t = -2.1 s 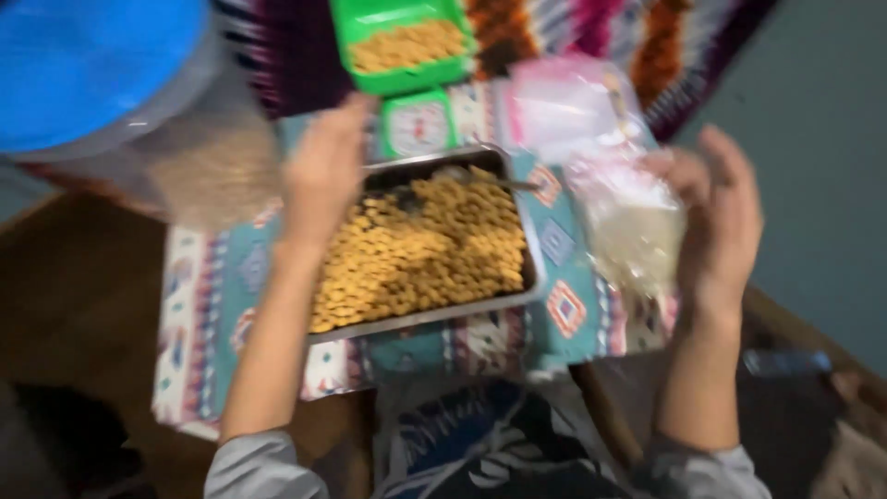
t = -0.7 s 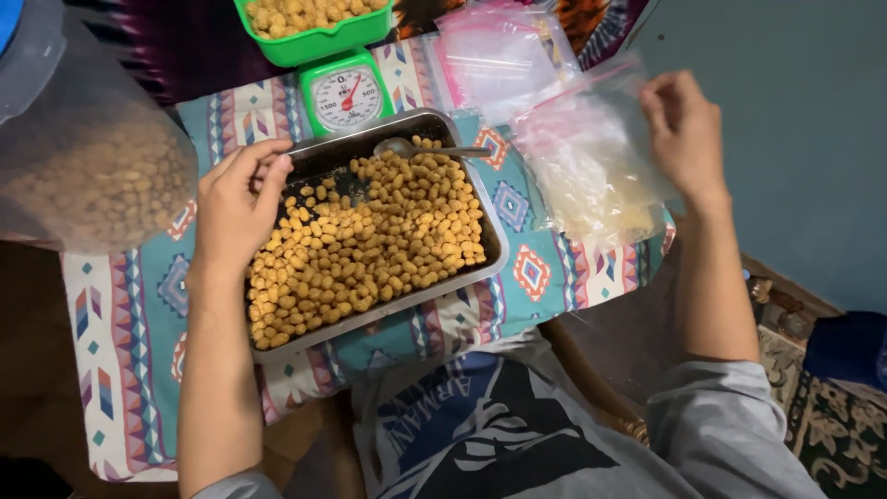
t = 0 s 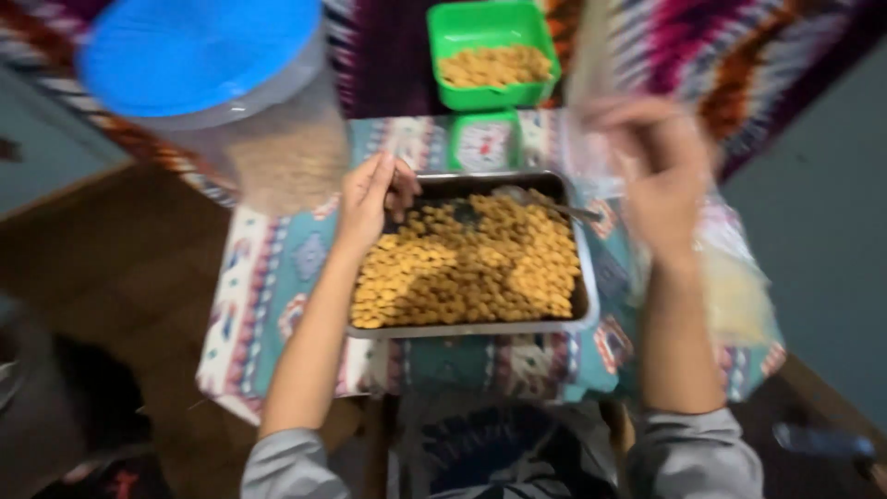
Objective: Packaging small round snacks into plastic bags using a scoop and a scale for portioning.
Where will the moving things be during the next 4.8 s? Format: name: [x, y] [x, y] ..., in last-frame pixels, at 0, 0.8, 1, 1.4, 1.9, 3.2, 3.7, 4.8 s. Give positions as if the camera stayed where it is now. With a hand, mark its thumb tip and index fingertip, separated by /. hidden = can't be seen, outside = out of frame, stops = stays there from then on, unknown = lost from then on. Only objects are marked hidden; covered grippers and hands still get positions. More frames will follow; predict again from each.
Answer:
clear plastic zip bag: [593, 76] [431, 213] [432, 172] [448, 214] [446, 201] [435, 176] [459, 252] [481, 249]
left hand: [387, 159]/[412, 173] [425, 184]/[420, 215] [405, 170]/[410, 181] [453, 223]/[439, 220] [426, 192]/[411, 209] [408, 160]/[405, 172] [395, 171]/[414, 141] [438, 204]/[445, 195]
right hand: [603, 132]/[616, 139] [442, 234]/[440, 236] [432, 226]/[415, 226] [446, 202]/[445, 201] [467, 201]/[471, 200] [460, 191]/[458, 178] [485, 184]/[482, 202] [509, 169]/[501, 178]

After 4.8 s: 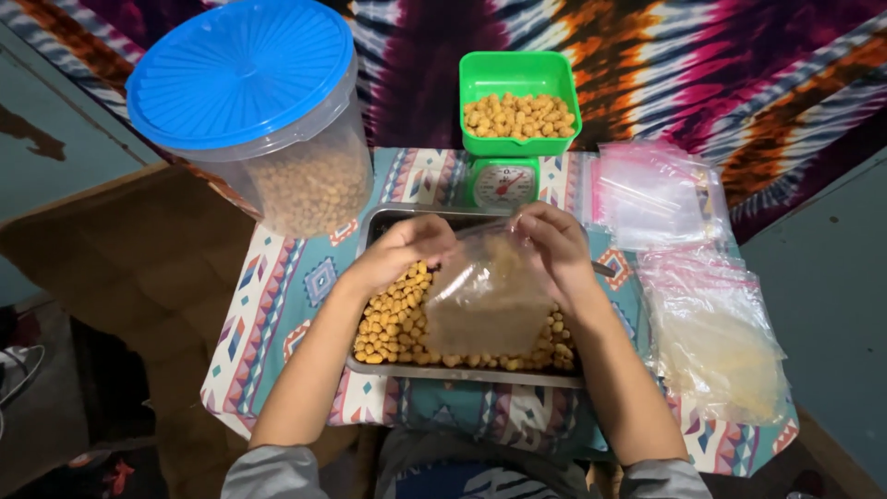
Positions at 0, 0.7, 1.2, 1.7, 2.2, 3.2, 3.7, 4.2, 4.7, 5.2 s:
clear plastic zip bag: [488, 294] [472, 318] [448, 289] [462, 301] [447, 273] [464, 271] [471, 268] [462, 265] [445, 273] [443, 309]
left hand: [448, 249]/[456, 240] [448, 271]/[455, 277] [407, 235]/[423, 225] [437, 256]/[446, 237] [435, 220]/[448, 206] [436, 226]/[430, 206] [443, 228]/[434, 216] [432, 216]/[428, 197] [408, 217]/[421, 207] [403, 224]/[407, 239]
right hand: [521, 221]/[513, 227] [511, 251]/[516, 252] [508, 248]/[503, 236] [494, 251]/[501, 241] [493, 236]/[485, 232] [488, 238]/[496, 202] [491, 233]/[504, 209] [496, 235]/[502, 212] [487, 239]/[479, 224] [500, 235]/[491, 245]

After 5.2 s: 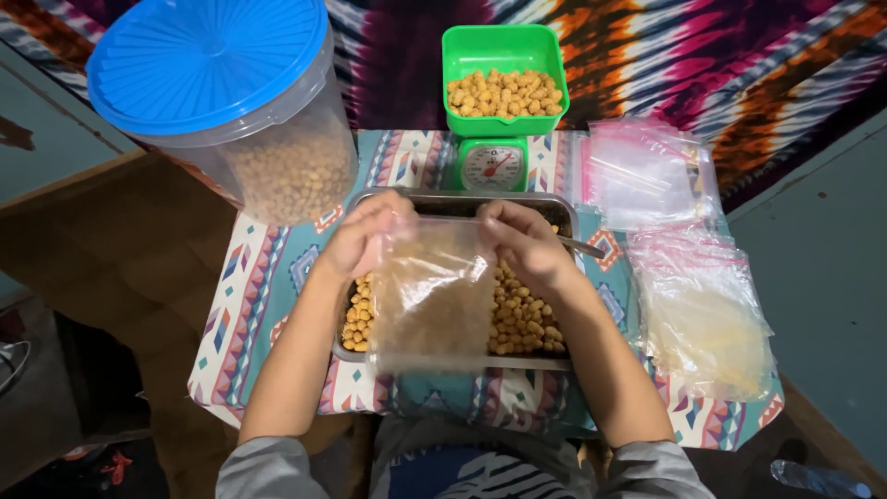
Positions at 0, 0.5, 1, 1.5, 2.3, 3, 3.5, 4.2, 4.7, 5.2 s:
clear plastic zip bag: [432, 294] [447, 220] [427, 200] [395, 208] [452, 236] [467, 199] [463, 235] [432, 206] [401, 189] [385, 185]
left hand: [388, 207]/[394, 222] [357, 162]/[379, 139] [457, 258]/[407, 146] [351, 197]/[404, 146] [470, 306]/[456, 178] [438, 229]/[415, 251] [451, 290]/[404, 208] [446, 260]/[392, 163] [451, 230]/[380, 148] [394, 179]/[353, 134]
right hand: [489, 217]/[480, 227] [521, 184]/[505, 199] [445, 251]/[443, 202] [473, 214]/[488, 174] [475, 224]/[470, 235] [487, 230]/[482, 238] [505, 221]/[509, 222] [462, 181]/[463, 199] [452, 185]/[443, 206] [593, 54]/[592, 57]

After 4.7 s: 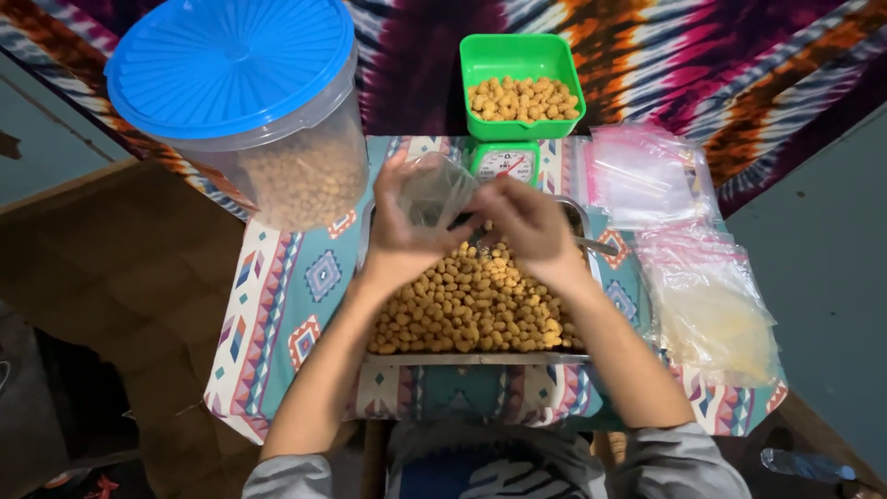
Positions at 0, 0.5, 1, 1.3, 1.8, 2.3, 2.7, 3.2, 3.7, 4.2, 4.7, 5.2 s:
clear plastic zip bag: [434, 194] [410, 191] [426, 208] [424, 206] [418, 196] [406, 189] [401, 185] [397, 183] [379, 176] [383, 179] stops
green plastic scale bowl: [521, 86] [521, 86] [525, 85] [530, 85] [531, 159] [539, 205] [536, 212] [544, 225] [522, 201] [531, 228] [567, 122] [525, 86]
left hand: [481, 233]/[414, 155] [418, 185]/[379, 141] [436, 200]/[414, 155] [436, 197]/[414, 157] [419, 193]/[394, 151] [404, 180]/[379, 143] [403, 178]/[375, 143] [396, 174]/[372, 139] [372, 164]/[343, 137] [378, 164]/[354, 133] stops
right hand: [485, 189]/[473, 209] [613, 64]/[607, 66] [562, 83]/[543, 94] [578, 67]/[548, 84] [583, 157]/[553, 176] [591, 220]/[594, 191] [577, 246]/[587, 196] [590, 255]/[603, 215] [567, 244]/[576, 193] [613, 223]/[592, 220] [608, 139]/[617, 120] [571, 81]/[555, 98]

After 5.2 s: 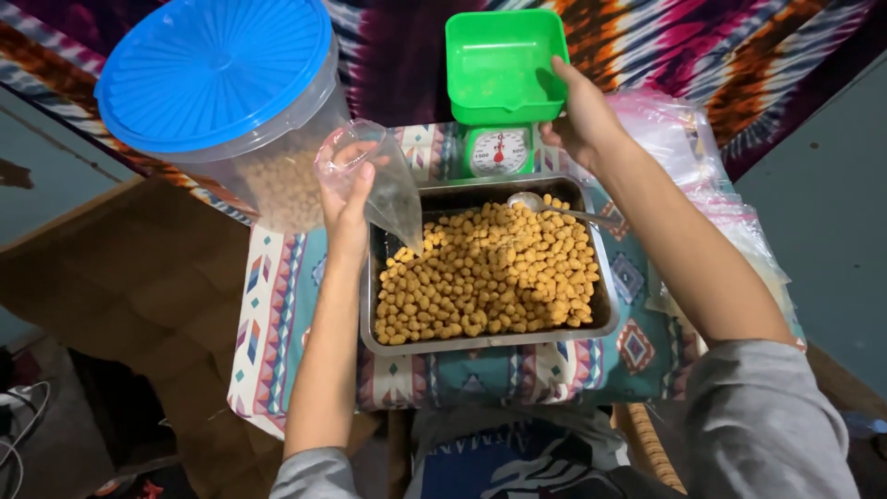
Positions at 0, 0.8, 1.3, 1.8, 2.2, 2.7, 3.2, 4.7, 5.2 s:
clear plastic zip bag: [374, 177] [374, 181] [376, 178] [446, 202] [459, 212] [452, 203] [462, 216] [465, 224] [467, 223]
metal spoon: [559, 211] [559, 211] [552, 208] [549, 177] [553, 180] [570, 185] [555, 204] [541, 194] [597, 184]
left hand: [367, 165]/[343, 133] [365, 165]/[338, 139] [372, 166]/[343, 130] [458, 219]/[437, 161] [469, 234]/[454, 173] [470, 234]/[444, 163] [470, 243]/[459, 179] [475, 249]/[470, 193] [475, 250]/[471, 196]
right hand: [552, 56]/[540, 75] [579, 139]/[579, 144] [603, 222]/[614, 227] [599, 165]/[595, 168] [573, 159]/[563, 155] [593, 154]/[575, 160] [557, 164]/[546, 180] [545, 202]/[540, 192] [615, 143]/[598, 151]

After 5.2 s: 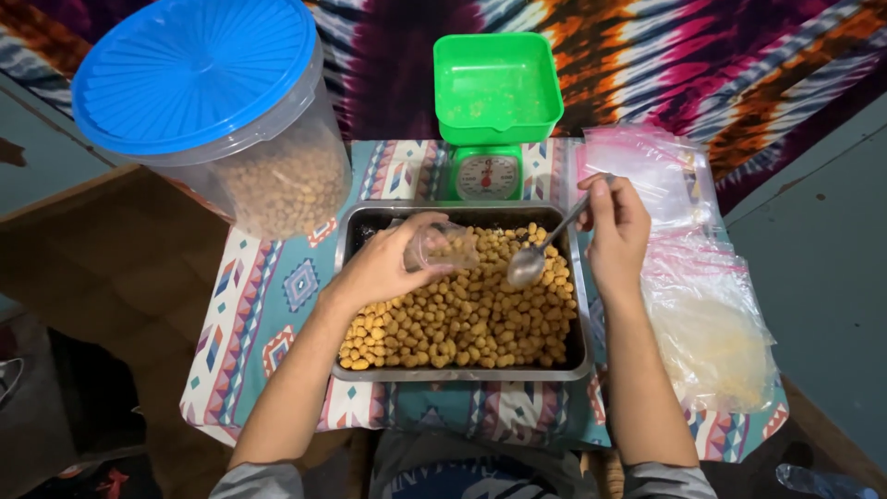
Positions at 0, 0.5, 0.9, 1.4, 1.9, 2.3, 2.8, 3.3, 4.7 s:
clear plastic zip bag: [442, 248] [443, 248] [436, 238] stops
metal spoon: [553, 234] [520, 243] [532, 242] [524, 235] [511, 235] [494, 249] [520, 240] [546, 243] [508, 240]
left hand: [447, 276]/[449, 221] [450, 279]/[451, 220] [443, 268]/[441, 214] [442, 263]/[432, 201] [449, 268]/[442, 205] stops
right hand: [600, 181]/[582, 187] [550, 198]/[535, 210] [569, 188]/[552, 200] [571, 186]/[553, 197] [549, 195]/[531, 205] [524, 209]/[512, 224] [566, 190]/[545, 196] [573, 189]/[554, 204] [536, 198]/[523, 211]

